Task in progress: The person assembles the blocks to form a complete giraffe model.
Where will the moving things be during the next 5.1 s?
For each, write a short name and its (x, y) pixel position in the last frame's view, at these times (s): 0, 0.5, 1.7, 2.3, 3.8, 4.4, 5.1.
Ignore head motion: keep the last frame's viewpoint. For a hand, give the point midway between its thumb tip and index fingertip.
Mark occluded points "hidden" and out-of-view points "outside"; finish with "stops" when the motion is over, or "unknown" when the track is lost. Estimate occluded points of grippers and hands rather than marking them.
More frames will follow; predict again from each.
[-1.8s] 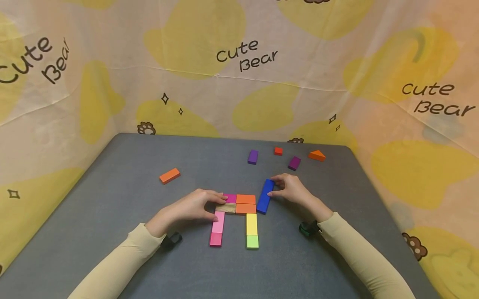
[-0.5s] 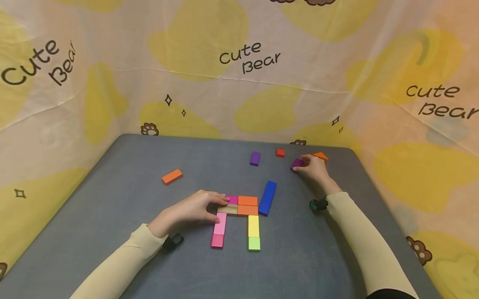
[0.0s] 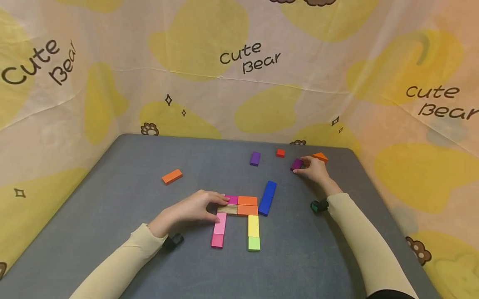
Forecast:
dark magenta-purple block: (297, 165) (296, 165) (279, 169) (276, 173) stops
right hand: (296, 165) (295, 165) (277, 169) (273, 172) (273, 175) (271, 161) (258, 154)

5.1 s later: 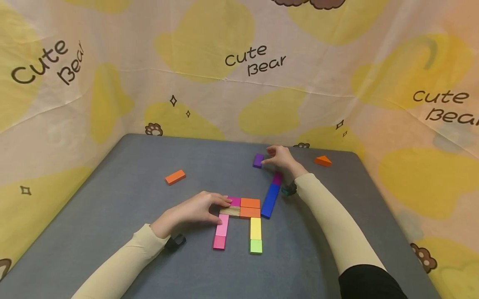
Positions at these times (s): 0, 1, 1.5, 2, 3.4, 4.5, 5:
violet block: (258, 160) (258, 160) (266, 160) (275, 162) (283, 166) stops
right hand: (262, 156) (256, 160) (264, 160) (274, 162) (281, 166) stops

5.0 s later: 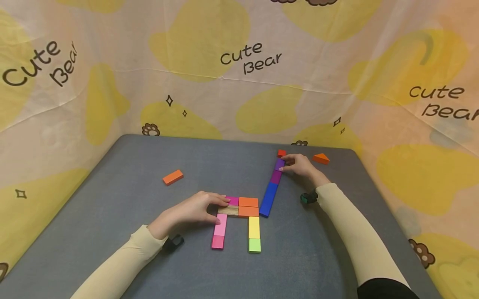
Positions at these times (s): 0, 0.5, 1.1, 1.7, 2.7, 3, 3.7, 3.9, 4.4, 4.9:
right hand: (278, 164) (286, 153) (283, 155) stops

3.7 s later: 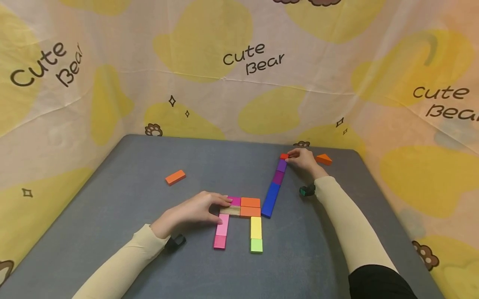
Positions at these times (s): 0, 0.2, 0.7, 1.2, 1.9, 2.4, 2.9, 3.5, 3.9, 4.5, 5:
orange triangular block: (324, 159) (324, 159) (324, 159) (324, 159) (324, 159) (324, 159) (322, 158) (322, 159) (313, 158) (303, 157) (298, 159)
right hand: (285, 157) (285, 157) (284, 157) (284, 157) (290, 152) (315, 150) (319, 158) (319, 158) (310, 158) (300, 157) (295, 158)

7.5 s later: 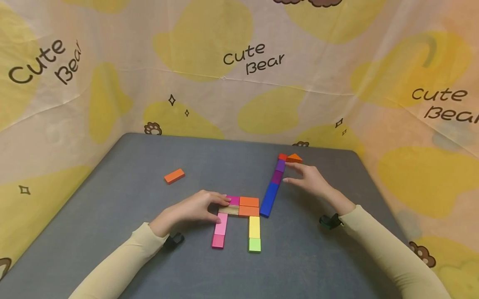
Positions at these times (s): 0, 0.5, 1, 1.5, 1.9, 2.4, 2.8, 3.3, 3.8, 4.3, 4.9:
orange rectangular block: (174, 175) (174, 175) (174, 175) (174, 175) (174, 175) (174, 175) (175, 175) (179, 178) (199, 187) (208, 197) (210, 200)
right hand: (283, 173) (267, 187) (266, 192) stops

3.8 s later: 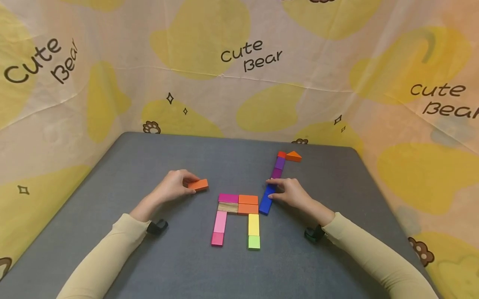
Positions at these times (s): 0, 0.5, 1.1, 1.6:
orange rectangular block: (198, 185) (207, 195) (208, 198) hidden
left hand: (194, 187) (203, 197) (205, 200) unknown

